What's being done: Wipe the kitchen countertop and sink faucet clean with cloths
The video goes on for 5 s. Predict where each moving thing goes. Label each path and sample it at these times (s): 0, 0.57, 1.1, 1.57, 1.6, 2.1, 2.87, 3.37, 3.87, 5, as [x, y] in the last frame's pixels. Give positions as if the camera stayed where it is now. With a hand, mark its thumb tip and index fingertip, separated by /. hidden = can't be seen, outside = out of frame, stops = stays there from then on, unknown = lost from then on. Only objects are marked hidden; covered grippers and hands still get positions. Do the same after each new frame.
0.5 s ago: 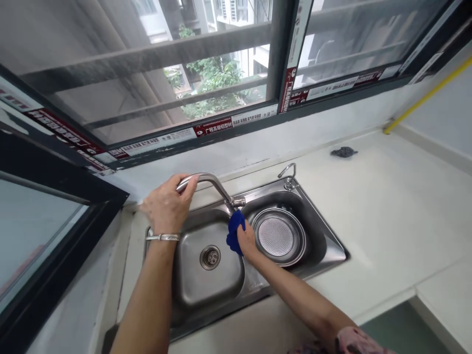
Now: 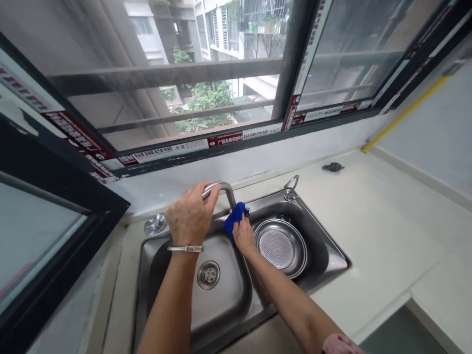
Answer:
blue cloth: [235, 218] [243, 219] [242, 232] [238, 236] [236, 235] [243, 232] [252, 229] [244, 224] [229, 308] [237, 237]
left hand: [216, 187]/[207, 187] [218, 188]/[211, 190] [219, 188]/[212, 190] [218, 187]/[212, 189] [218, 187]/[212, 189] [218, 191]/[212, 193] [219, 188]/[212, 188] [220, 188]/[211, 189] [211, 198]/[211, 188] unknown
right hand: [238, 221]/[240, 211] [244, 229]/[245, 223] [244, 239]/[244, 228] [236, 235]/[230, 226] [236, 232]/[230, 225] unknown

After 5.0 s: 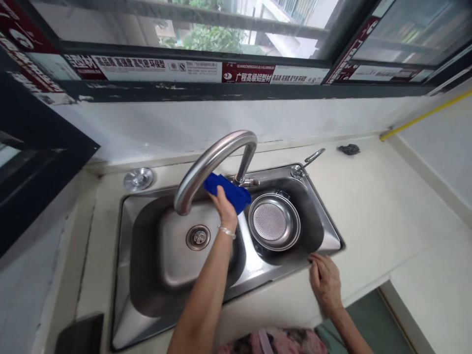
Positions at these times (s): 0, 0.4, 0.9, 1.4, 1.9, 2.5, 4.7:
blue cloth: [234, 208] [238, 190] [242, 201] [237, 211] [238, 196] [237, 199] hidden

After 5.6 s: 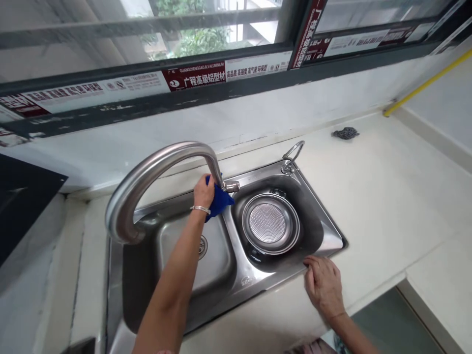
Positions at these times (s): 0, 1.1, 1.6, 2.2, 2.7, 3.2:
left hand: [212, 175]/[215, 179] [204, 199]/[204, 196] [217, 192]/[214, 187] [221, 196]/[216, 187] [222, 197]/[218, 188] [222, 197]/[221, 190]

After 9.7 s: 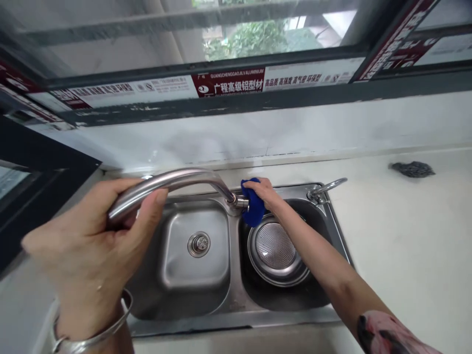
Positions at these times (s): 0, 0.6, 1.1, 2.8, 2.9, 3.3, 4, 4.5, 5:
blue cloth: [253, 203] [233, 239] [225, 222] [217, 278] [220, 280] [206, 267] [224, 214] [228, 215] [231, 217]
right hand: [243, 184]/[248, 188] [239, 216]/[241, 214] [237, 196]/[237, 204] [224, 263]/[221, 263] [223, 269]/[219, 267] [292, 285]/[286, 269] [330, 312]/[327, 303] stops

